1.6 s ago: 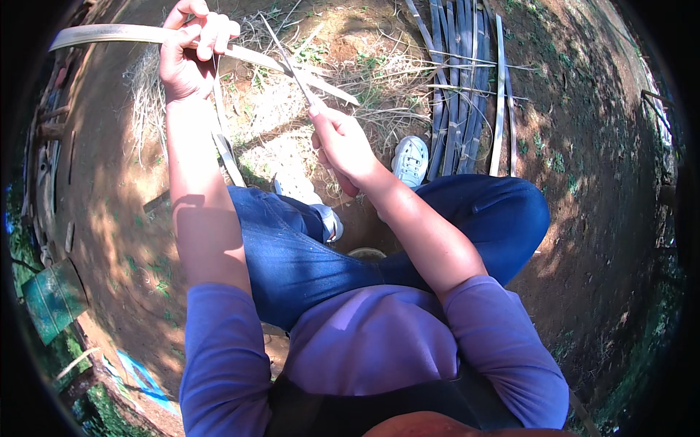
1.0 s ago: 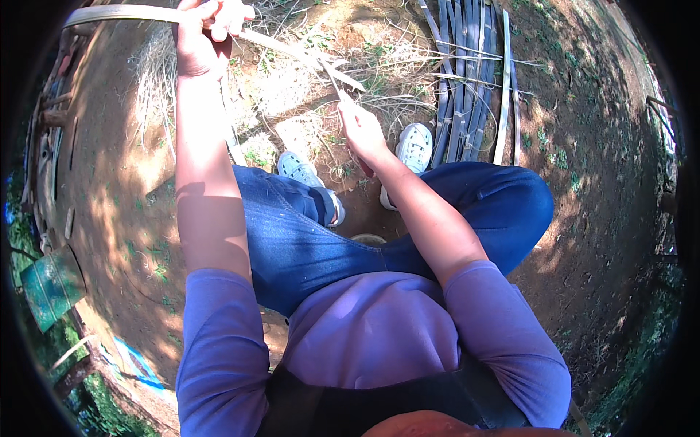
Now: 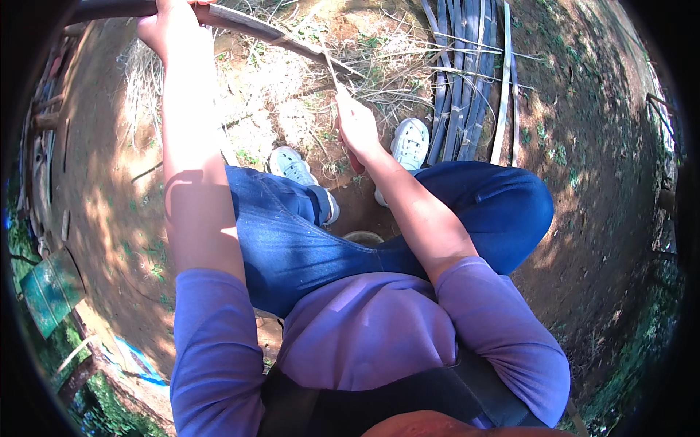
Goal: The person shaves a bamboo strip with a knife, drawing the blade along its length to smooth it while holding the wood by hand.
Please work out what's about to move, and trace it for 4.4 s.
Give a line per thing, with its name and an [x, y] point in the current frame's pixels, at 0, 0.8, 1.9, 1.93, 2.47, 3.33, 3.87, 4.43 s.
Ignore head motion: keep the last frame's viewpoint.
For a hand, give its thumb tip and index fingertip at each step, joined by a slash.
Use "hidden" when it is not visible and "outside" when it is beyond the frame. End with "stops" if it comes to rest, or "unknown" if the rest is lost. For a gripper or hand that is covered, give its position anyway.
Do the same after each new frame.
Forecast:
long bamboo strip: [227, 17] [231, 24] [229, 29] [227, 30] [232, 21] [245, 19] [255, 9] [241, 22]
knife with reddish wooden handle: [338, 90] [378, 113] [354, 89] [352, 88] [370, 104] [369, 97] [388, 109] [362, 95]
left hand: outside outside outside/[169, 4] outside/[169, 2] outside outside outside outside
right hand: [344, 98]/[342, 112] [375, 115]/[371, 124] [357, 93]/[352, 112] [355, 92]/[350, 112] [369, 104]/[363, 116] [363, 98]/[360, 113] [385, 106]/[381, 114] [361, 97]/[357, 110]

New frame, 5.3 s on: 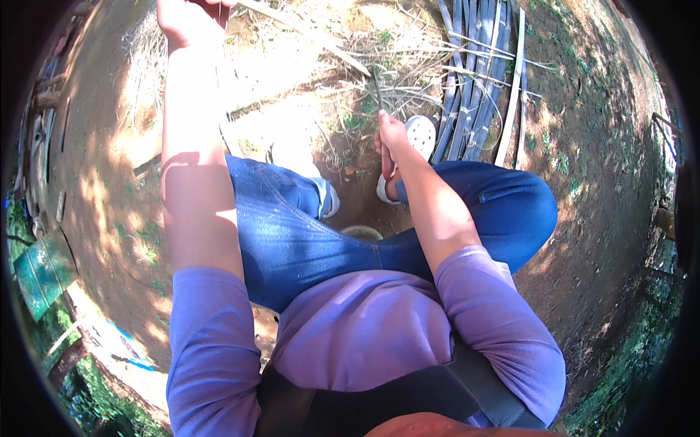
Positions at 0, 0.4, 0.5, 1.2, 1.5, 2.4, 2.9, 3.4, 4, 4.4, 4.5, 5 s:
long bamboo strip: [250, 4] [224, 18] [225, 18] [235, 15] [241, 6] [231, 7] [218, 4] [217, 14] [239, 6] [256, 17] [242, 13] [305, 32]
knife with reddish wooden handle: [381, 107] [338, 82] [336, 82] [371, 109] [368, 103] [359, 90] [345, 78] [325, 74] [365, 85] [358, 82] [372, 108] [344, 67]
right hand: [369, 109]/[364, 121] [342, 90]/[336, 108] [340, 90]/[334, 107] [370, 114]/[366, 126] [364, 103]/[357, 116] [359, 94]/[350, 105] [342, 87]/[336, 100] [324, 90]/[324, 102] [368, 87]/[359, 106] [364, 91]/[355, 103] [370, 104]/[364, 116] [347, 79]/[344, 97]

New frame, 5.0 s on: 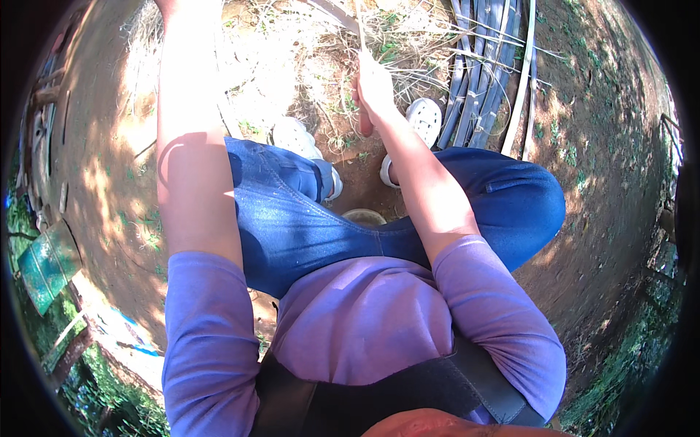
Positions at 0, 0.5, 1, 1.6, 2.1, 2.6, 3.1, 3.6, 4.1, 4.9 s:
long bamboo strip: [326, 8] [323, 3] outside outside outside outside outside [331, 7] [322, 8] hidden
knife with reddish wooden handle: [363, 48] [346, 26] [382, 54] [388, 61] [385, 70] [377, 57] [370, 58] [347, 38] [316, 34] [321, 20]
right hand: [366, 60]/[361, 78] [349, 39]/[340, 56] [368, 60]/[365, 60] [382, 64]/[378, 78] [383, 70]/[377, 84] [375, 64]/[367, 74] [371, 68]/[365, 80] [344, 46]/[340, 62] [322, 49]/[320, 54] [325, 38]/[326, 59]

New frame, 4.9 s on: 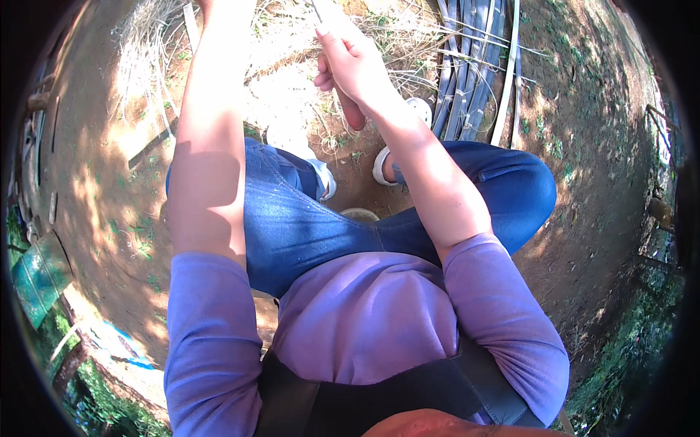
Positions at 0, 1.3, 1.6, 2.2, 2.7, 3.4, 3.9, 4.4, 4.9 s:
long bamboo strip: hidden [344, 13] outside outside outside outside outside outside outside
knife with reddish wooden handle: [320, 21] [337, 34] [366, 49] [351, 30] [352, 33] [379, 75] [381, 77] [378, 69] [373, 53]
right hand: [325, 38]/[324, 59] [345, 46]/[338, 65] [366, 56]/[360, 72] [358, 52]/[349, 64] [355, 48]/[344, 64] [377, 72]/[367, 85] [376, 76]/[366, 85] [375, 69]/[367, 84] [373, 57]/[362, 74]

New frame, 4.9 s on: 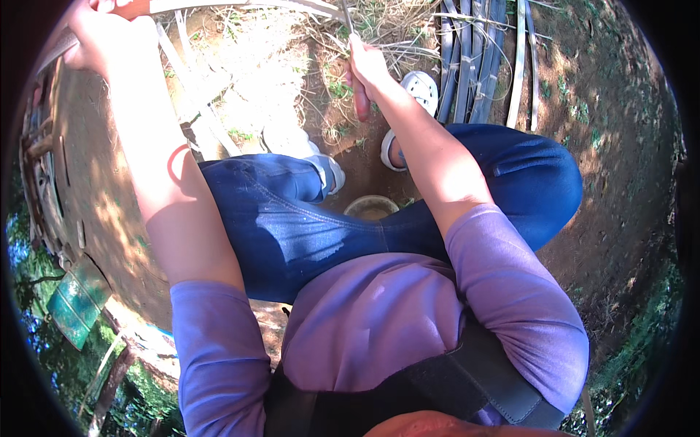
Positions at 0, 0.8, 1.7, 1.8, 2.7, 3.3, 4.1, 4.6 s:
long bamboo strip: [191, 2] outside [163, 2] [159, 3] [319, 9] outside outside outside
knife with reddish wooden handle: [351, 32] [364, 45] [338, 30] [328, 26] [336, 26] [295, 20] [364, 48] [363, 58]
right hand: [352, 36]/[345, 57] [365, 48]/[358, 64] [327, 30]/[325, 47] [336, 37]/[332, 54] [337, 36]/[331, 53] [309, 32]/[305, 49] [366, 46]/[359, 62] [356, 56]/[348, 68]

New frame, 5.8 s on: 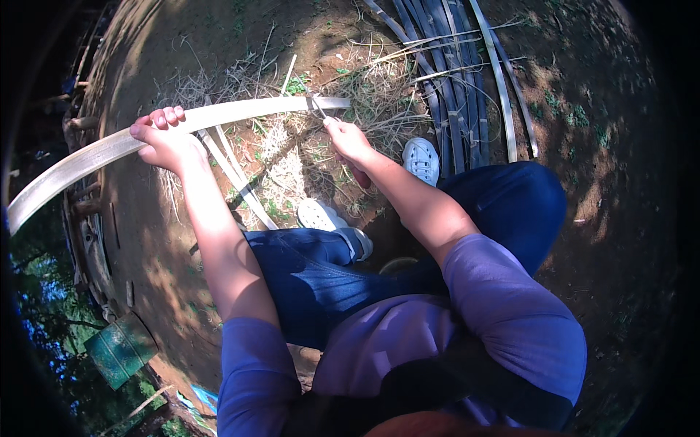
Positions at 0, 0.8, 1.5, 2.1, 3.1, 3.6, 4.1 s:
long bamboo strip: [208, 116] [215, 102] [213, 103] [208, 113] [194, 163] [207, 196] [215, 189]
knife with reddish wooden handle: [326, 118] [357, 124] [339, 114] [339, 121] [385, 144] [321, 187] [359, 177]
left hand: [128, 125]/[151, 111] [130, 112]/[152, 100] [134, 112]/[152, 101] [128, 124]/[151, 109] [137, 154]/[147, 168] [149, 190]/[160, 206] [149, 181]/[161, 200]
right hand: [325, 119]/[325, 134] [347, 125]/[349, 120] [340, 121]/[340, 130] [345, 126]/[345, 132] [385, 176]/[389, 179] [336, 225]/[357, 218] [358, 207]/[368, 209]

